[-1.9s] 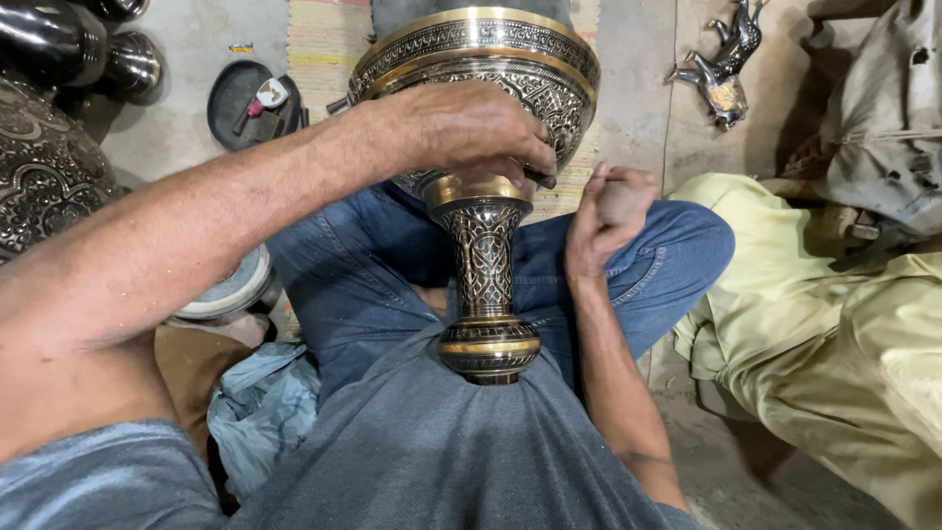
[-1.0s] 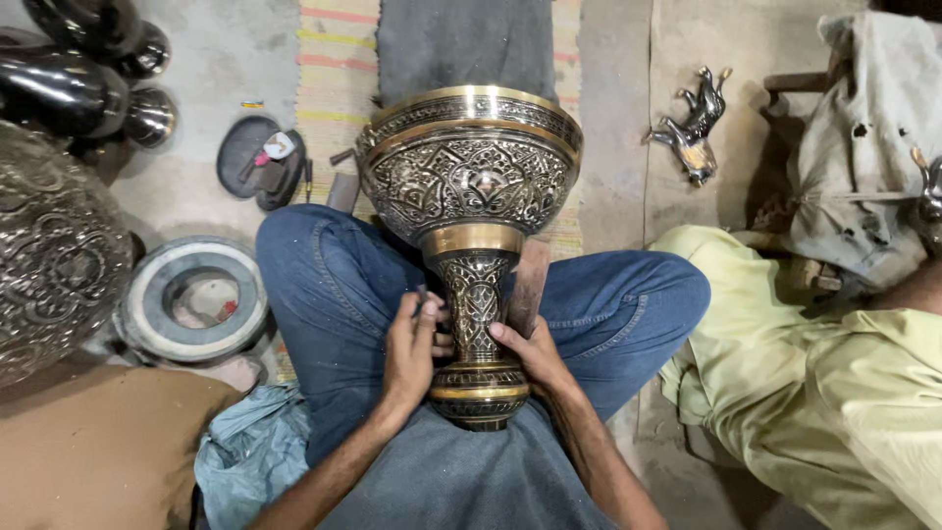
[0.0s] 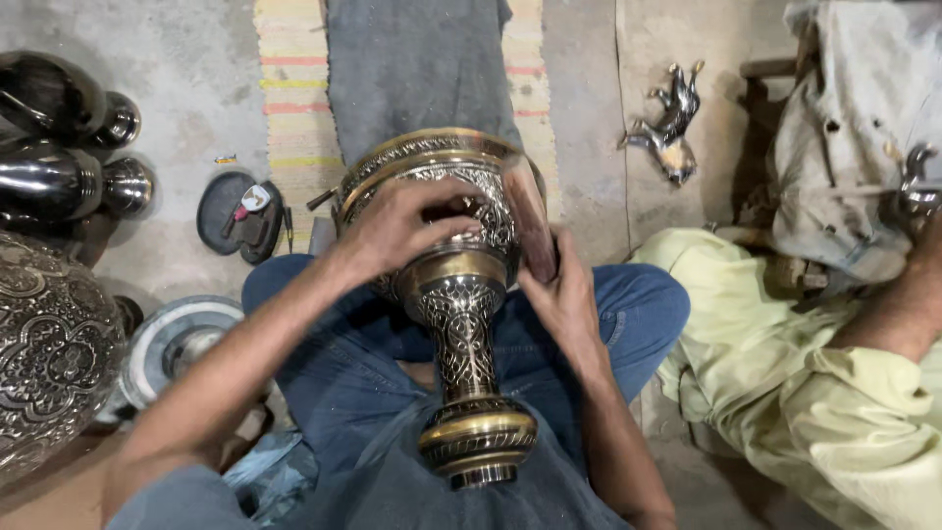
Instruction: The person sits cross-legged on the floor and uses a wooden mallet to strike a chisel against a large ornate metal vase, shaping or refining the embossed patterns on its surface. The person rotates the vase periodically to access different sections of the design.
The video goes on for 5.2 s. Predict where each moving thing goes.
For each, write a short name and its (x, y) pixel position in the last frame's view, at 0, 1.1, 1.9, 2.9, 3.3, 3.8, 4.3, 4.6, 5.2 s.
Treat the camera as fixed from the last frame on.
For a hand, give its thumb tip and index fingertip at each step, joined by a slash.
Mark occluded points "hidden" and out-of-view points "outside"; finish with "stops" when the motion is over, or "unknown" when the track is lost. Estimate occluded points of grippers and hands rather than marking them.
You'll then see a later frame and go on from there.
large ornate metal vase with gold bands: (453, 262) (452, 261) (444, 262) (442, 263) (445, 266) (436, 269) stops
wooden mallet stick: (530, 221) (544, 250) (537, 266) (533, 269) (551, 201) (549, 186) (556, 200) (573, 203) (569, 205)
small metal chisel: (449, 211) (494, 237) (484, 250) (478, 250) (451, 147) (480, 183) (484, 192) stops
left hand: (472, 227)/(477, 192) (480, 251)/(506, 235) (475, 256)/(505, 251) (468, 257)/(495, 254) (463, 182)/(465, 147) (496, 206)/(502, 173) (494, 221)/(507, 193) (494, 220)/(512, 196) (493, 218)/(504, 194)
right hand: (520, 265)/(542, 225) (553, 234)/(568, 229) (543, 240)/(556, 242) (541, 245)/(553, 244) (536, 231)/(562, 200) (546, 218)/(560, 191) (548, 210)/(569, 203) stops

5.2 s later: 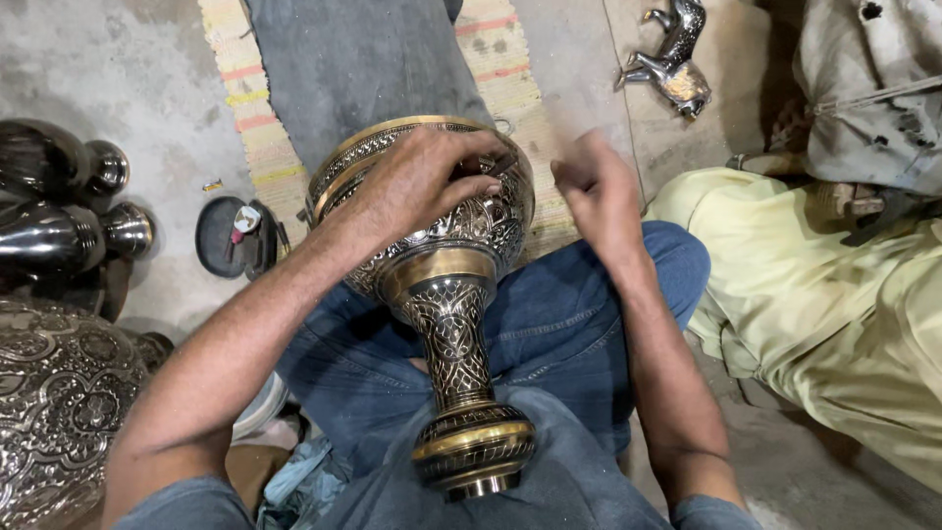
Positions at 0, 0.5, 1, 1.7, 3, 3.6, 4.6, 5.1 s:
wooden mallet stick: (580, 155) (569, 165) (576, 151) (557, 153) (533, 167) (535, 173) (553, 187) (566, 195)
small metal chisel: (480, 165) (479, 175) (475, 173) (470, 176) (467, 179) (470, 185) (478, 199) (483, 206)
left hand: (491, 193)/(500, 162) (492, 196)/(500, 161) (489, 201)/(499, 169) (482, 200)/(490, 162) (476, 211)/(481, 173) (476, 216)/(479, 179) (480, 226)/(491, 196) (484, 230)/(497, 199)
right hand: (555, 172)/(574, 157) (562, 175)/(586, 162) (562, 184)/(577, 159) (556, 171)/(580, 159) (559, 180)/(571, 158) (556, 186)/(571, 161) (553, 181)/(562, 176) (552, 190)/(567, 184)

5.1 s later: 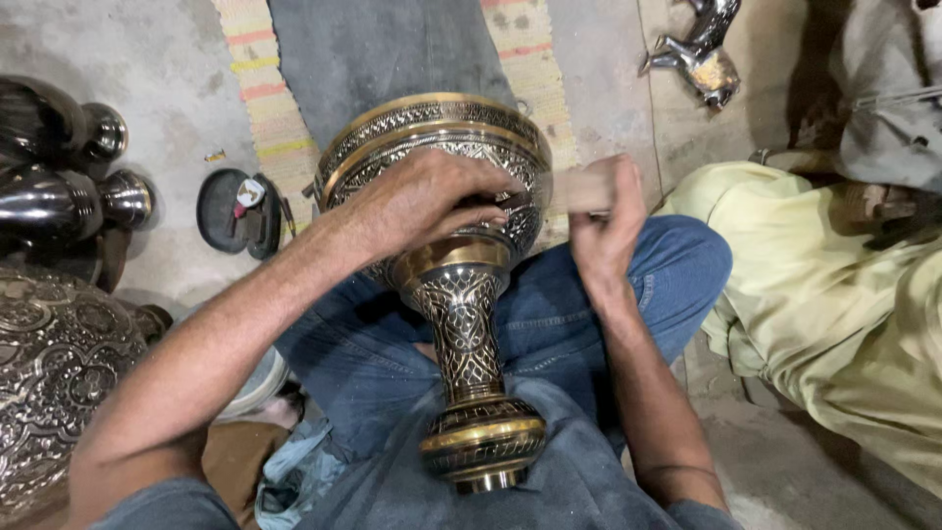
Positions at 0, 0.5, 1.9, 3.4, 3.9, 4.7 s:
wooden mallet stick: (583, 190) (554, 227) (525, 168) (557, 111) (526, 146) (533, 164)
small metal chisel: (499, 197) (502, 213) (418, 224) (424, 261) (423, 271) hidden
left hand: (498, 223)/(514, 190) (496, 238)/(523, 211) (441, 225)/(423, 204) (445, 237)/(426, 222) (446, 241)/(432, 238) (453, 245)/(432, 232)
right hand: (569, 183)/(586, 178) (559, 190)/(577, 189) (536, 170)/(526, 132) (501, 144)/(488, 117) (513, 149)/(496, 130) (521, 160)/(498, 149)

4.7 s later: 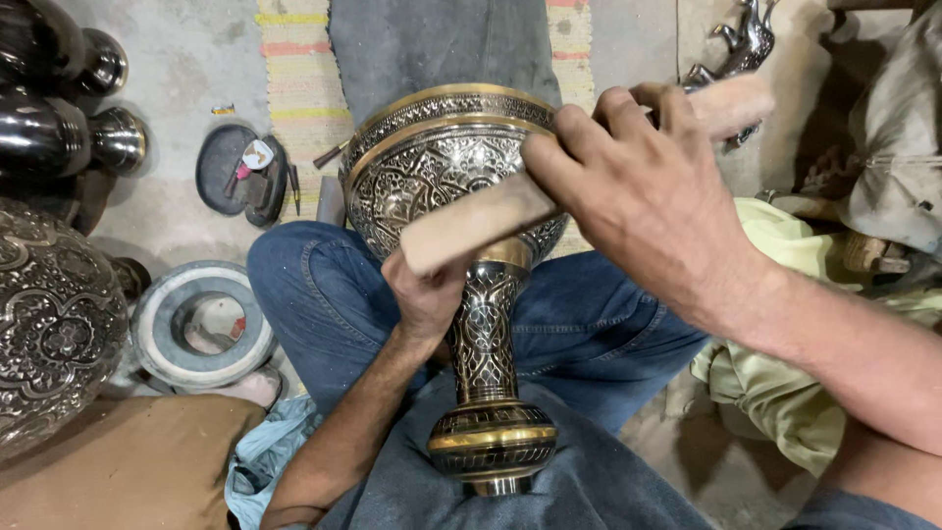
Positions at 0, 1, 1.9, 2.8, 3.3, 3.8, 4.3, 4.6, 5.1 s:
large ornate metal vase with gold bands: (483, 250) (474, 214) (486, 236) (485, 226) stops
wooden mallet stick: (589, 174) (578, 198) (618, 140) (649, 173) (604, 178) (649, 171) (612, 176) (646, 168) (609, 169)
small metal chisel: hidden hidden (530, 132) (564, 154) (566, 162) stops
left hand: (472, 237)/(454, 221) (483, 240)/(464, 224) (548, 158)/(560, 114) (560, 183)/(589, 155) (558, 184)/(584, 155) (557, 184)/(588, 156) (554, 187)/(581, 154) (554, 188)/(581, 152) (552, 186)/(574, 152)
right hand: (575, 168)/(557, 153) (548, 180)/(559, 173) (588, 171)/(623, 132) (607, 159)/(617, 168) (601, 169)/(619, 166) stops

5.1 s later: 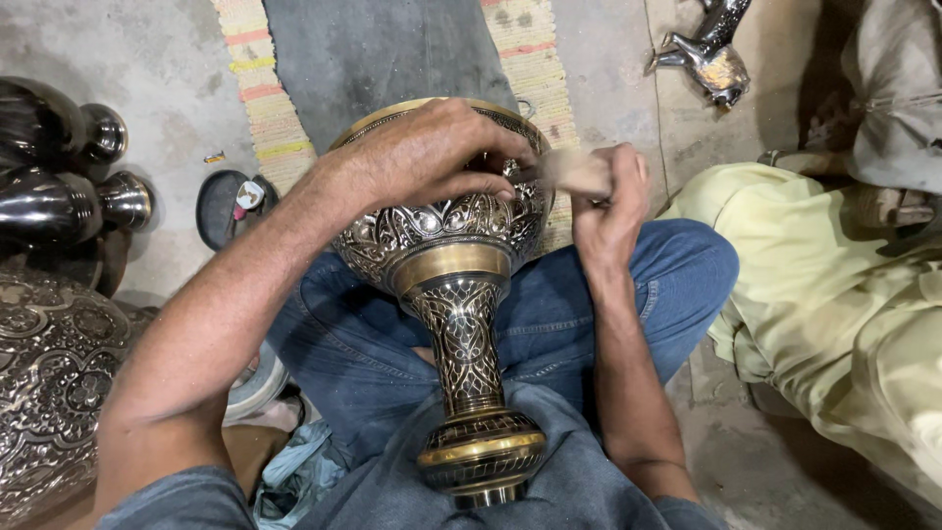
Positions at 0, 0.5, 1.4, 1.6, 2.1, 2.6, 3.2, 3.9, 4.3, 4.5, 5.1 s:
wooden mallet stick: (580, 172) (620, 163) (577, 167) (588, 165) (580, 164) (576, 171) (563, 171) (593, 140) (584, 137) (590, 142) (596, 160)
small metal chisel: (523, 174) (522, 176) (512, 175) (509, 177) (491, 163) (489, 176) (483, 178) (475, 173) (471, 178) (471, 180) (472, 189)
left hand: (510, 200)/(528, 164) (503, 202)/(528, 166) (499, 201)/(516, 162) (500, 204)/(518, 169) (491, 202)/(504, 162) (488, 204)/(501, 163) (488, 206)/(497, 162) (481, 204)/(492, 162) (479, 208)/(488, 167) (479, 210)/(485, 171) (474, 216)/(483, 178)
right hand: (576, 171)/(591, 166) (577, 169)/(596, 166) (581, 176)/(597, 159) (584, 176)/(602, 159) (575, 175)/(599, 152) (580, 183)/(595, 155) (584, 183)/(597, 154) (572, 178)/(601, 140) (579, 181)/(595, 146) (583, 185)/(594, 158) (578, 190)/(596, 165)

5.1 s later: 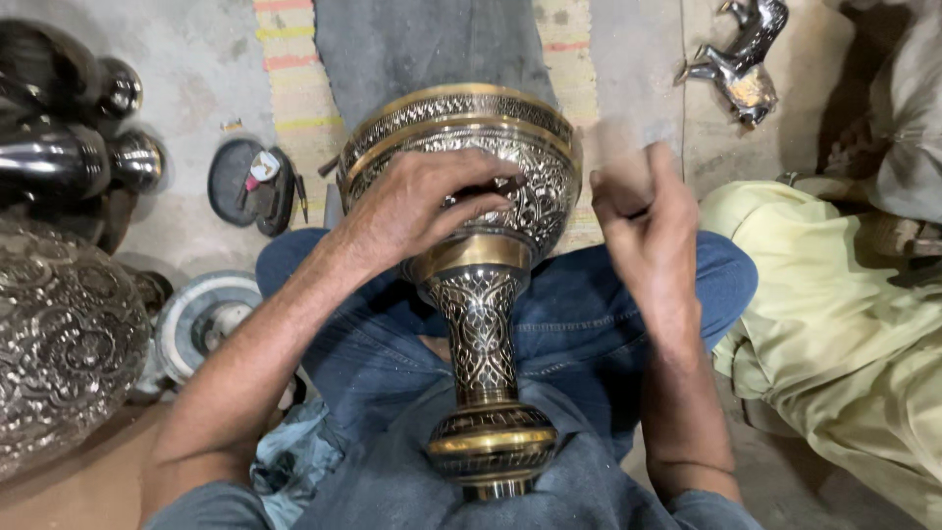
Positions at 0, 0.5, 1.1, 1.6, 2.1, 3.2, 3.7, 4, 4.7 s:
large ornate metal vase with gold bands: (471, 246) (472, 247) (479, 233) (479, 225) (480, 224) (482, 231) stops
wooden mallet stick: (624, 169) (560, 180) (534, 7) outside (494, 12) outside (502, 42) (546, 16) (506, 52)
small metal chisel: (497, 183) (475, 200) (411, 158) (414, 181) (411, 158) (421, 172) (418, 158) (424, 182) (429, 156)
left hand: (497, 210)/(510, 174) (495, 209)/(500, 183) (440, 159)/(418, 153) (438, 155)/(414, 147) (445, 152)/(418, 146) (456, 155)/(428, 140) (459, 156)/(434, 150) (461, 157)/(433, 150) (467, 162)/(440, 144)
right hand: (600, 196)/(625, 174) (600, 202)/(607, 172) (506, 29)/outside (463, 14)/outside (473, 34)/outside (508, 30)/outside (511, 41)/(498, 5) (530, 44)/(505, 5) (523, 45)/(523, 13)

